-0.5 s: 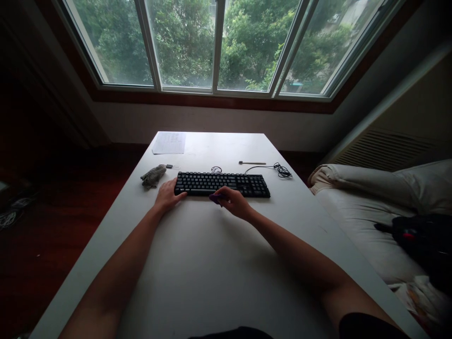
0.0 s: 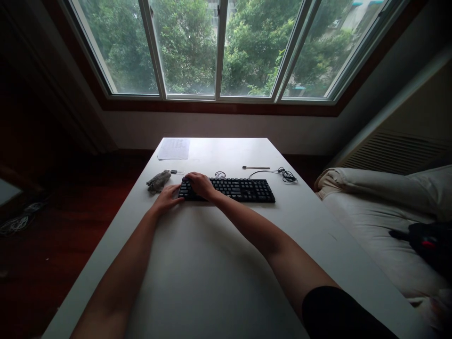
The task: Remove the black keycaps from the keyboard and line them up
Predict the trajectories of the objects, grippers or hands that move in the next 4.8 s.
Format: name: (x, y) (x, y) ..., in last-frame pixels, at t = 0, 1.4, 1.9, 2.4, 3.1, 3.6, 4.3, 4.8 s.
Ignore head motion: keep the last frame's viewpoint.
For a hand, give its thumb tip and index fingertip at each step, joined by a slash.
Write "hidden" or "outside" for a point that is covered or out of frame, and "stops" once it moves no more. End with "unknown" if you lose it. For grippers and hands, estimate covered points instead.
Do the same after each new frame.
purple cleaning cloth: (187, 181) (233, 191) (261, 188) (270, 185) (274, 181) (264, 171) (260, 169) (268, 166)
right hand: (188, 180)/(185, 180) (237, 198)/(227, 199) (265, 188)/(256, 185) (273, 188)/(265, 185) (274, 184)/(269, 181) (269, 169)/(271, 168) (264, 167)/(263, 167) (261, 177)/(258, 177)

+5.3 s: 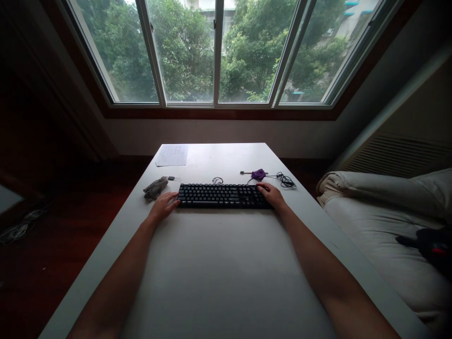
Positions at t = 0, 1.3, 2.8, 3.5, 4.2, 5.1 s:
wire keycap puller with black handle: (171, 178) hidden (187, 174) (244, 177) (282, 184) (281, 206)
bundled black keyboard cable: (285, 180) (285, 180) (285, 180) (285, 180) (295, 189) (303, 219)
right hand: (260, 187)/(258, 185) (270, 182)/(268, 182) (247, 184)/(244, 184) (245, 183)/(244, 187) (287, 188)/(285, 186) (285, 211)/(287, 215)

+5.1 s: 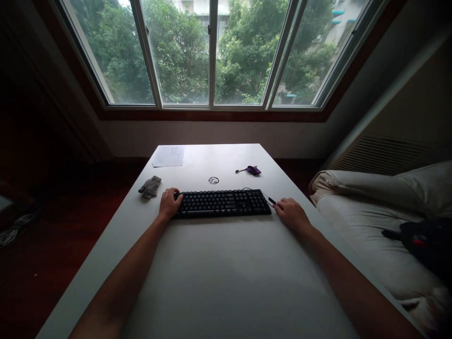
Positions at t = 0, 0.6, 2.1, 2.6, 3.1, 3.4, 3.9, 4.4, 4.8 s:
wire keycap puller with black handle: (272, 202) (279, 188) (201, 177) (201, 178) (201, 178) (201, 180) (200, 182) (196, 188) (195, 189)
left hand: (181, 195)/(180, 194) (181, 194)/(179, 192) (173, 193)/(173, 188) (158, 192)/(153, 188) (154, 194)/(150, 191) (150, 195)/(148, 197) (175, 192)/(174, 186) (185, 195)/(188, 192) (183, 194)/(186, 192)
right hand: (276, 206)/(278, 210) (278, 192)/(274, 187) (204, 174)/(198, 177) (204, 176)/(199, 178) (202, 182)/(198, 178) (202, 181)/(199, 180) (202, 183)/(199, 181) (198, 188)/(196, 188) (197, 189)/(195, 188)

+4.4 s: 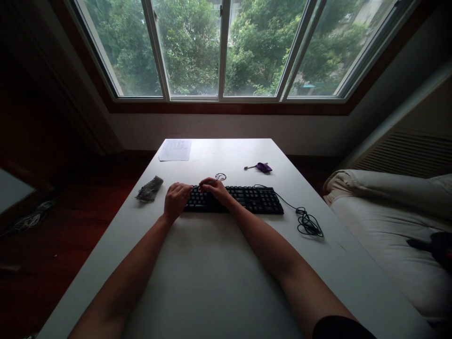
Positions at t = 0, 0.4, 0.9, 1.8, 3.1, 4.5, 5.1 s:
wire keycap puller with black handle: (201, 186) (201, 186) (201, 186) (202, 186) (182, 174) (182, 179) (189, 181)
left hand: (190, 192)/(194, 189) (188, 191)/(191, 189) (189, 192)/(192, 190) (187, 191)/(188, 193) (180, 190)/(181, 188) (180, 190)/(181, 185) (181, 190)/(183, 184)
right hand: (204, 186)/(201, 185) (203, 187)/(200, 186) (203, 187)/(200, 187) (201, 188)/(200, 187) (182, 176)/(181, 176) (184, 181)/(183, 181) (189, 184)/(189, 183)

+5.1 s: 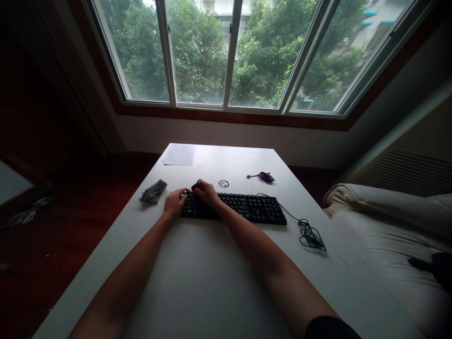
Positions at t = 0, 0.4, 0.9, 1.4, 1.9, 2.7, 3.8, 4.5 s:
wire keycap puller with black handle: (195, 186) (197, 187) (207, 194) (208, 194) (210, 196) stops
black keycap: hidden hidden (197, 199) (196, 198) (181, 184) (187, 178) stops
left hand: (186, 195)/(188, 189) (189, 195)/(191, 192) (197, 199)/(199, 196) (197, 198)/(199, 194) (184, 187)/(183, 183) (188, 179)/(189, 177) (189, 190)/(190, 190) (185, 196)/(186, 192)
right hand: (195, 189)/(195, 188) (198, 191)/(197, 189) (207, 198)/(206, 197) (209, 197)/(209, 196) stops

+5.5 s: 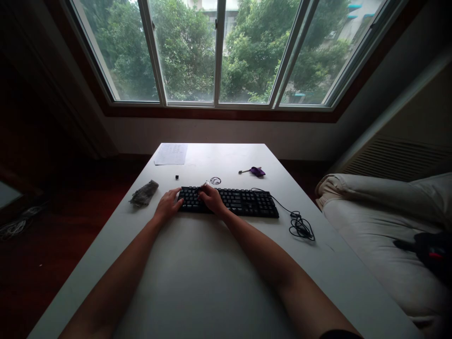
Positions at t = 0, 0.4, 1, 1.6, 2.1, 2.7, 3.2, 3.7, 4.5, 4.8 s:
wire keycap puller with black handle: (201, 190) (202, 188) (198, 180) (191, 178) (188, 176) (189, 181) (195, 181) stops
left hand: (181, 199)/(182, 189) (181, 200)/(185, 190) (184, 191)/(185, 189) (184, 193)/(186, 191) (184, 192)/(186, 190) (184, 192)/(186, 190) (184, 192)/(186, 188) (186, 192)/(189, 188) stops
right hand: (200, 192)/(199, 191) (201, 187)/(204, 186) (198, 181)/(197, 179) (192, 180)/(190, 177) (189, 177)/(187, 176) (190, 184)/(189, 183) (195, 182)/(195, 182) (194, 187)/(193, 186) stops

